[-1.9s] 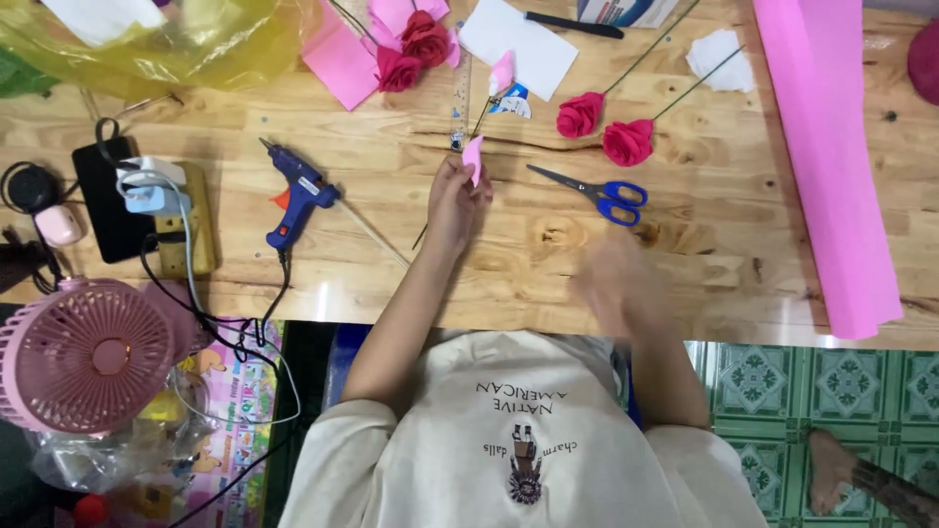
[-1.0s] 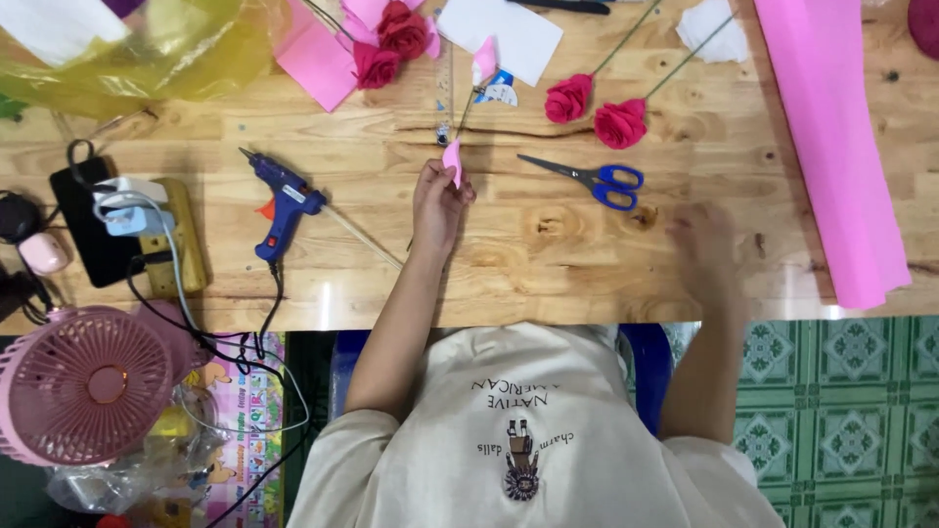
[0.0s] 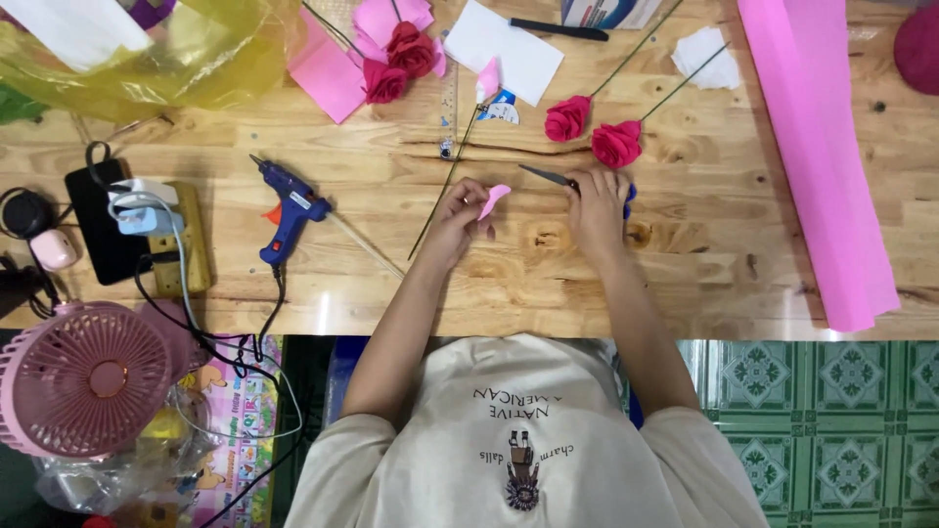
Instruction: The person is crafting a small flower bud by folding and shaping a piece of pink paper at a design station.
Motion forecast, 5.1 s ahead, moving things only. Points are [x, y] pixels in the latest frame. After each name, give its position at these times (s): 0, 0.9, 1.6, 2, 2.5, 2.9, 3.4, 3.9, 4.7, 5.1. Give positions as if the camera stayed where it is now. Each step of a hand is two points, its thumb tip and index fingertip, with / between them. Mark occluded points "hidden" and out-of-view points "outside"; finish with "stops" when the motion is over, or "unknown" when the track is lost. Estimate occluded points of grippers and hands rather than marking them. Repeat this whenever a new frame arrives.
small pink paper petal: [494, 198] [511, 216] [511, 210] [503, 203] [514, 211] [508, 207] [522, 212] [519, 213] [509, 215] [507, 210]
blue-handled scissors: [578, 186] [552, 219] [538, 223] [559, 219] [551, 214] [538, 221] [550, 219] [548, 217] [548, 218] [544, 229]
left hand: [486, 204]/[483, 195] [516, 231]/[521, 214] [511, 212]/[514, 208] [508, 208]/[514, 208] [512, 212]/[519, 213] [509, 205]/[515, 201] [517, 214]/[522, 208] stops
right hand: [563, 187]/[565, 179] [532, 226]/[522, 219] [525, 227]/[524, 203] [548, 226]/[526, 220] [541, 222]/[520, 215] [529, 229]/[515, 216] [541, 228]/[521, 224] [538, 224]/[523, 216] [528, 224]/[522, 214] [529, 230]/[516, 231]

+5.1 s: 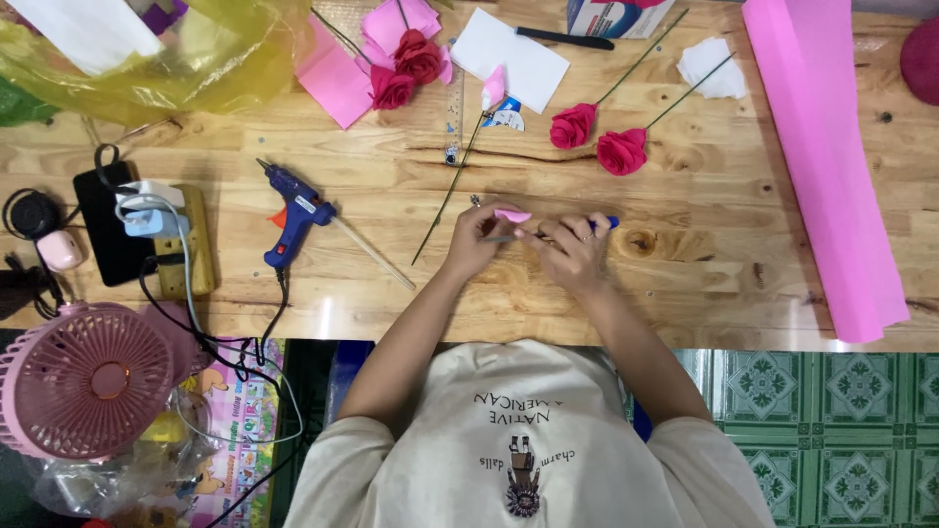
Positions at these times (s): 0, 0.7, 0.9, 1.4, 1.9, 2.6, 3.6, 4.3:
right hand: [534, 236]/[521, 236] [541, 232]/[527, 233] [533, 244]/[526, 250] [539, 232]/[529, 228] [526, 236]/[524, 211] [530, 237]/[532, 204] [551, 232]/[524, 222] [529, 237]/[531, 204]

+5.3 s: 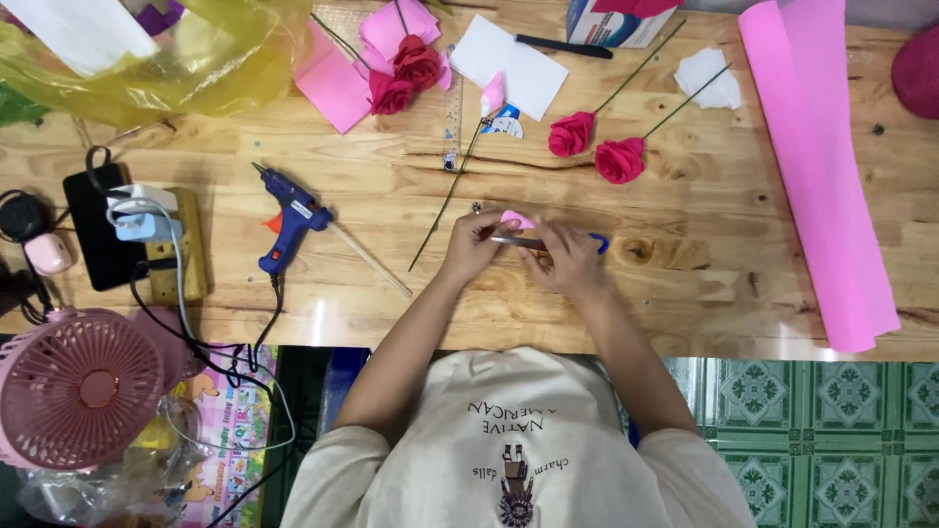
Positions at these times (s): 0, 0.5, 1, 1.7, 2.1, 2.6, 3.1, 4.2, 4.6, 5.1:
blue-handled scissors: [540, 243] [556, 238] [567, 248] [559, 240] [568, 248] [564, 239] [583, 239] [582, 226] [566, 229] [570, 229]
right hand: [526, 249]/[532, 218] [538, 238]/[524, 227] [541, 252]/[536, 245] [533, 244]/[523, 230] [544, 249]/[538, 242] [538, 240]/[529, 227] [560, 240]/[561, 227] [573, 224]/[573, 206] [542, 222]/[547, 210] [541, 229]/[542, 216]

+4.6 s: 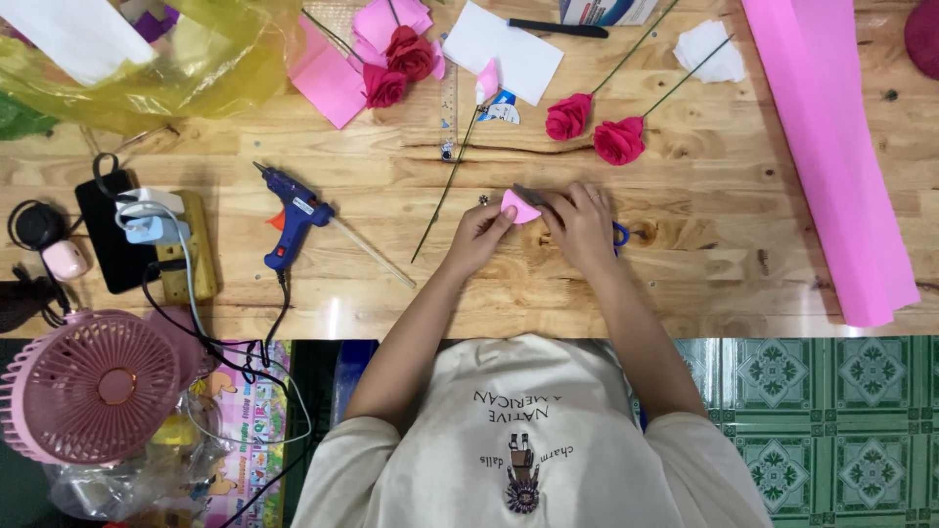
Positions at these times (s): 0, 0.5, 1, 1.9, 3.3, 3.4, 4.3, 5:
small pink paper petal: [519, 207] [528, 212] [529, 217] [531, 232] stops
left hand: [515, 213]/[521, 225] [523, 215]/[529, 220] [522, 218]/[522, 213] [520, 227]/[522, 233] [524, 224]/[524, 205] [524, 224]/[526, 207] [522, 220]/[525, 209] [521, 222]/[523, 215]
right hand: [541, 209]/[544, 197] [538, 216]/[539, 203] [530, 223]/[532, 214] [538, 233]/[535, 236] [535, 222]/[534, 214] [532, 224]/[531, 214] [531, 218]/[530, 210] [539, 217]/[536, 214]

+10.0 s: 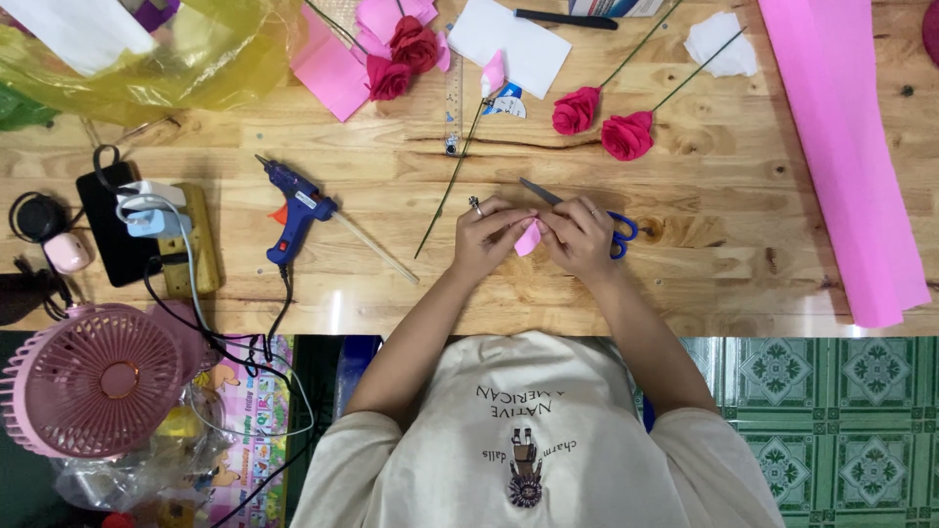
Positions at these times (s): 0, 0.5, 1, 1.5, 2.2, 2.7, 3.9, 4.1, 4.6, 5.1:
small pink paper petal: [528, 236] [533, 220] [532, 218] [537, 220] [486, 179] [534, 198] [535, 203] stops
blue-handled scissors: [574, 210] [574, 210] [574, 210] [574, 210] [595, 184] stops
left hand: [532, 218]/[535, 213] [529, 219]/[534, 211] [526, 209]/[535, 205] [526, 214]/[530, 211] [471, 180]/[481, 179] [516, 208]/[521, 199] [526, 212]/[521, 212] [526, 211]/[519, 213] [528, 215]/[529, 211] [530, 216]/[527, 216]

